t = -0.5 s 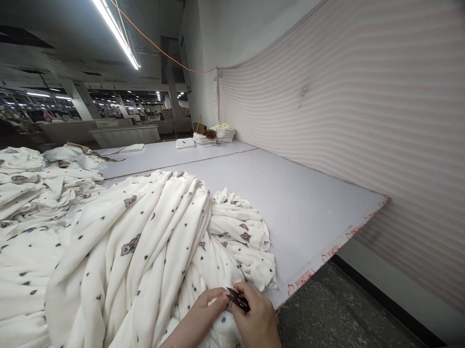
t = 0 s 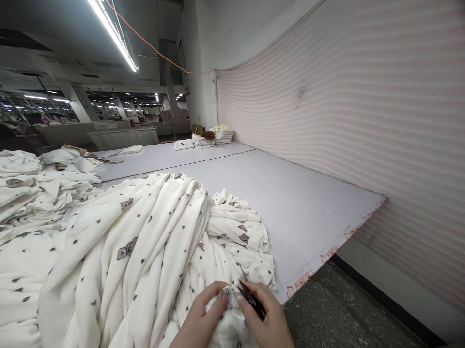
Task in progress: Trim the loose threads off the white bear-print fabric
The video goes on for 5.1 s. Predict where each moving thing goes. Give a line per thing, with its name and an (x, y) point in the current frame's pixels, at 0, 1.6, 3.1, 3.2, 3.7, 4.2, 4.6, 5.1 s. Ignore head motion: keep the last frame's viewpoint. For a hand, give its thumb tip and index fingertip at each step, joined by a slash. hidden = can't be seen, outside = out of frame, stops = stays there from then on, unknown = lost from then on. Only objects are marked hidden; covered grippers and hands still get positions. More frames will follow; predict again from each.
black thread snips: (252, 300) (282, 278) (271, 293) (270, 293) (269, 294) (284, 280) (271, 251) (279, 252)
white bear-print fabric piece: (231, 319) (254, 284) (253, 304) (252, 305) (252, 308) (240, 274) (224, 264) (255, 266)
right hand: (241, 297)/(239, 287) (281, 281)/(275, 276) (263, 289)/(258, 282) (262, 288)/(257, 280) (265, 292)/(259, 283) (273, 277)/(271, 272) (268, 252)/(267, 248) (271, 250)/(271, 251)

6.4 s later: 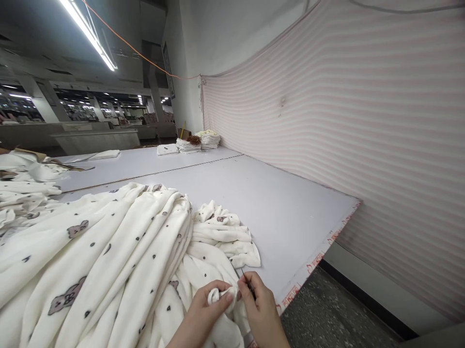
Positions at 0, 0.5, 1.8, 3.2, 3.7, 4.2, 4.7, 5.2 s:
black thread snips: (248, 286) (248, 301) (244, 291) (258, 257) (255, 292) (249, 294) (252, 286) (241, 280)
white bear-print fabric piece: (227, 311) (226, 313) (230, 315) (235, 302) (236, 298) (235, 303) (233, 298) (227, 309)
left hand: (232, 289)/(231, 291) (228, 282)/(228, 286) (235, 291)/(238, 290) (236, 298)/(238, 291) (229, 300)/(231, 298) (221, 310)/(233, 303) (226, 298)/(227, 299) (229, 293)/(230, 290)
right hand: (239, 279)/(238, 290) (239, 296)/(236, 289) (241, 289)/(241, 306) (251, 256)/(252, 264) (246, 291)/(246, 282) (249, 294)/(244, 297) (241, 292)/(240, 283) (235, 277)/(234, 283)

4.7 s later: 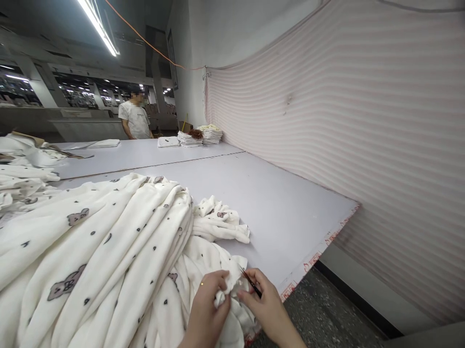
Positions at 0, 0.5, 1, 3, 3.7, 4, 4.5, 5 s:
black thread snips: (251, 282) (241, 277) (243, 292) (255, 310) (259, 297) (260, 321) (251, 323) (250, 321)
white bear-print fabric piece: (232, 294) (227, 304) (228, 310) (234, 303) (232, 312) (231, 315) stops
left hand: (225, 293)/(226, 294) (229, 288)/(230, 285) (228, 289)/(229, 289) unknown
right hand: (241, 288)/(240, 279) (235, 273)/(234, 279) (234, 295)/(230, 294) (247, 301)/(243, 299) (251, 294)/(247, 296) (252, 323)/(243, 309) (253, 330)/(244, 313) (252, 323)/(242, 313)

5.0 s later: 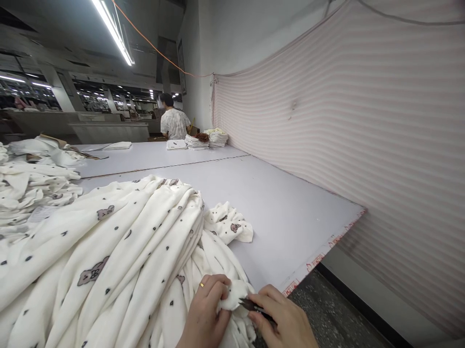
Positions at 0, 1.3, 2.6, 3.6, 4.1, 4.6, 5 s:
black thread snips: (254, 306) (249, 289) (257, 298) (266, 234) (256, 235) (245, 215) (244, 208)
white bear-print fabric piece: (234, 300) (231, 302) (206, 317) (232, 248) (239, 228) (230, 220) (231, 209)
left hand: (217, 306)/(224, 306) (235, 293)/(236, 289) (201, 315)/(205, 321) unknown
right hand: (255, 308)/(246, 300) (239, 283)/(233, 289) (246, 293)/(239, 297) (258, 230)/(259, 230) (248, 229)/(246, 234) (242, 218)/(240, 218) (239, 210)/(237, 210)

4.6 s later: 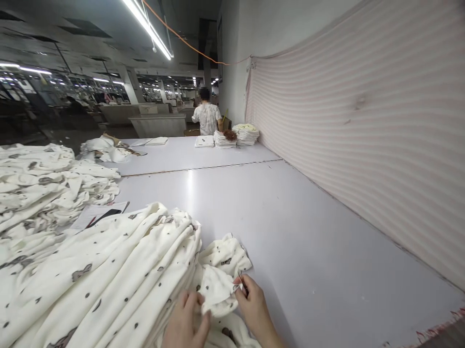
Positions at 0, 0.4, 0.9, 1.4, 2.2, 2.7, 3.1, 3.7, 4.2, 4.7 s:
black thread snips: (242, 286) (239, 284) (241, 286) (239, 281) (234, 280) (233, 267) (239, 273) (248, 252) (248, 249) (241, 247)
white bear-print fabric piece: (218, 294) (220, 284) (223, 279) (224, 279) (221, 286) (221, 286) (222, 283) (228, 280) (230, 269) (228, 257)
left hand: (208, 305)/(205, 305) (214, 289)/(219, 291) (215, 282)/(219, 290) (216, 279)/(219, 287) (222, 271)/(222, 273) (220, 272)/(223, 270) (223, 266)/(219, 279) (222, 261)/(221, 269) unknown
right hand: (237, 290)/(234, 289) (231, 287)/(230, 282) (233, 279)/(232, 290) (231, 282)/(226, 281) (227, 278)/(227, 269) (226, 264)/(226, 276) (230, 272)/(228, 271) (239, 253)/(239, 252) (242, 249)/(241, 249) (237, 247)/(235, 247)

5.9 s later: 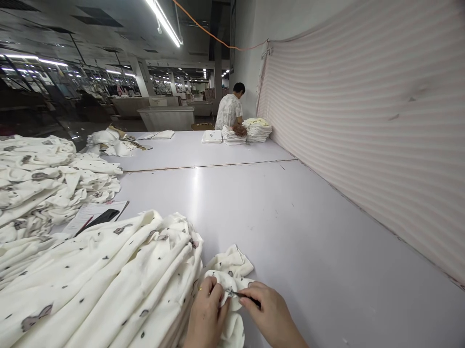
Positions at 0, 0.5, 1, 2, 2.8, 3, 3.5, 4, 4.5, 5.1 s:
black thread snips: (247, 298) (247, 300) (249, 299) (246, 286) (243, 254) (246, 269) (256, 263) (243, 292) (247, 294) (243, 304)
white bear-print fabric piece: (230, 295) (230, 299) (230, 297) (233, 304) (231, 273) (233, 279) (234, 282) (229, 287) stops
left hand: (223, 296)/(224, 303) (222, 297)/(225, 303) (224, 299)/(226, 303) (237, 287)/(235, 297) (230, 272)/(228, 269) (234, 266)/(232, 264) (224, 283)/(225, 285) (215, 296)/(222, 298) (216, 297)/(222, 307) (216, 298)/(220, 306)
right hand: (244, 298)/(236, 302) (246, 300)/(240, 301) (245, 300)/(239, 302) (240, 285)/(241, 294) (239, 254)/(241, 256) (241, 264)/(239, 268) (245, 261)/(245, 269) (239, 296)/(235, 286) (237, 296)/(239, 304) (240, 304)/(233, 298)

